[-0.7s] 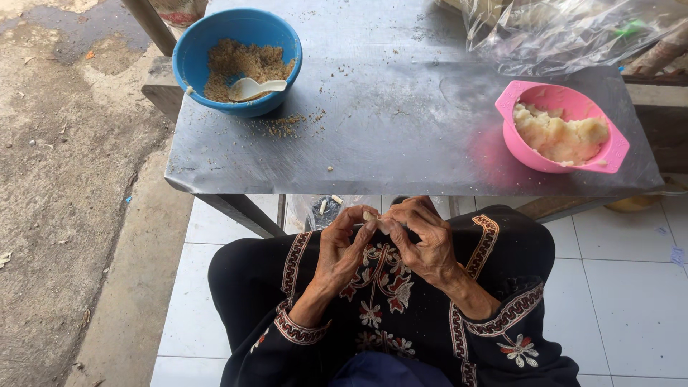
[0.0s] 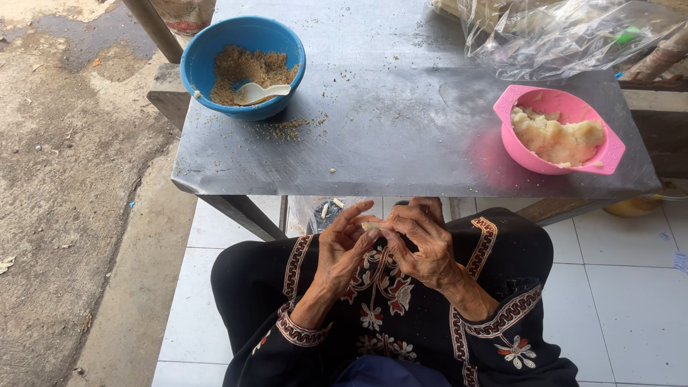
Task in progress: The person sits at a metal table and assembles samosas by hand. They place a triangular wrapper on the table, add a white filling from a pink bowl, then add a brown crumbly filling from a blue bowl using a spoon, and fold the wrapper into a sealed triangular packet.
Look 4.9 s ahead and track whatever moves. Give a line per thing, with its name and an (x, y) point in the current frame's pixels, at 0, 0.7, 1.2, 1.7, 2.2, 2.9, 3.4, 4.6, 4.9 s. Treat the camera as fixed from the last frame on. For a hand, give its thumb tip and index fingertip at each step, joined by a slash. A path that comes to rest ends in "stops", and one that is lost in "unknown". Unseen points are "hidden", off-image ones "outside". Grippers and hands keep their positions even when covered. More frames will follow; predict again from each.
clear plastic bag of wrappers: (559, 30) (559, 30) (559, 30) (559, 30) (559, 30) (559, 30) outside outside outside
left hand: (373, 233)/(375, 214) (371, 231)/(374, 221) (373, 233)/(376, 226) (331, 195)/(331, 196) (309, 185)/(314, 189) (390, 218)/(399, 216) (416, 255)/(424, 256) outside outside
right hand: (381, 232)/(383, 223) (376, 240)/(379, 228) (381, 237)/(388, 230) (403, 217)/(408, 212) (399, 228)/(403, 222) (601, 24)/(582, 20) outside outside outside

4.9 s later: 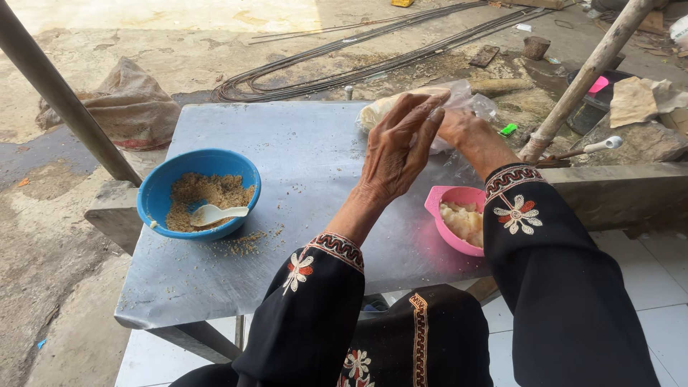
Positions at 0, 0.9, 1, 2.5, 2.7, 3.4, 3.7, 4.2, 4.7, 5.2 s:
clear plastic bag of wrappers: (432, 114) (441, 117) (444, 118) (464, 147) (464, 147) (464, 147) (464, 147) (442, 109) (460, 114) (441, 111)
stack of triangular samosa wrappers: hidden hidden hidden (436, 297) (411, 295) (370, 270) (368, 225) stops
left hand: (438, 115)/(447, 90) (428, 127)/(422, 97) (425, 139)/(413, 105) (397, 321)/(403, 262) (384, 324)/(367, 259) (363, 277)/(355, 263) (348, 233)/(338, 176) (350, 233)/(351, 177) (346, 236)/(360, 180) (347, 238)/(364, 186)
right hand: (426, 118)/(424, 117) (460, 103)/(462, 90) (458, 98)/(457, 100) (463, 253)/(434, 262) (438, 255)/(418, 270) (466, 282)/(449, 256) (520, 184)/(554, 139) (488, 62)/(488, 69) (554, 101)/(561, 79) (485, 133)/(474, 127)

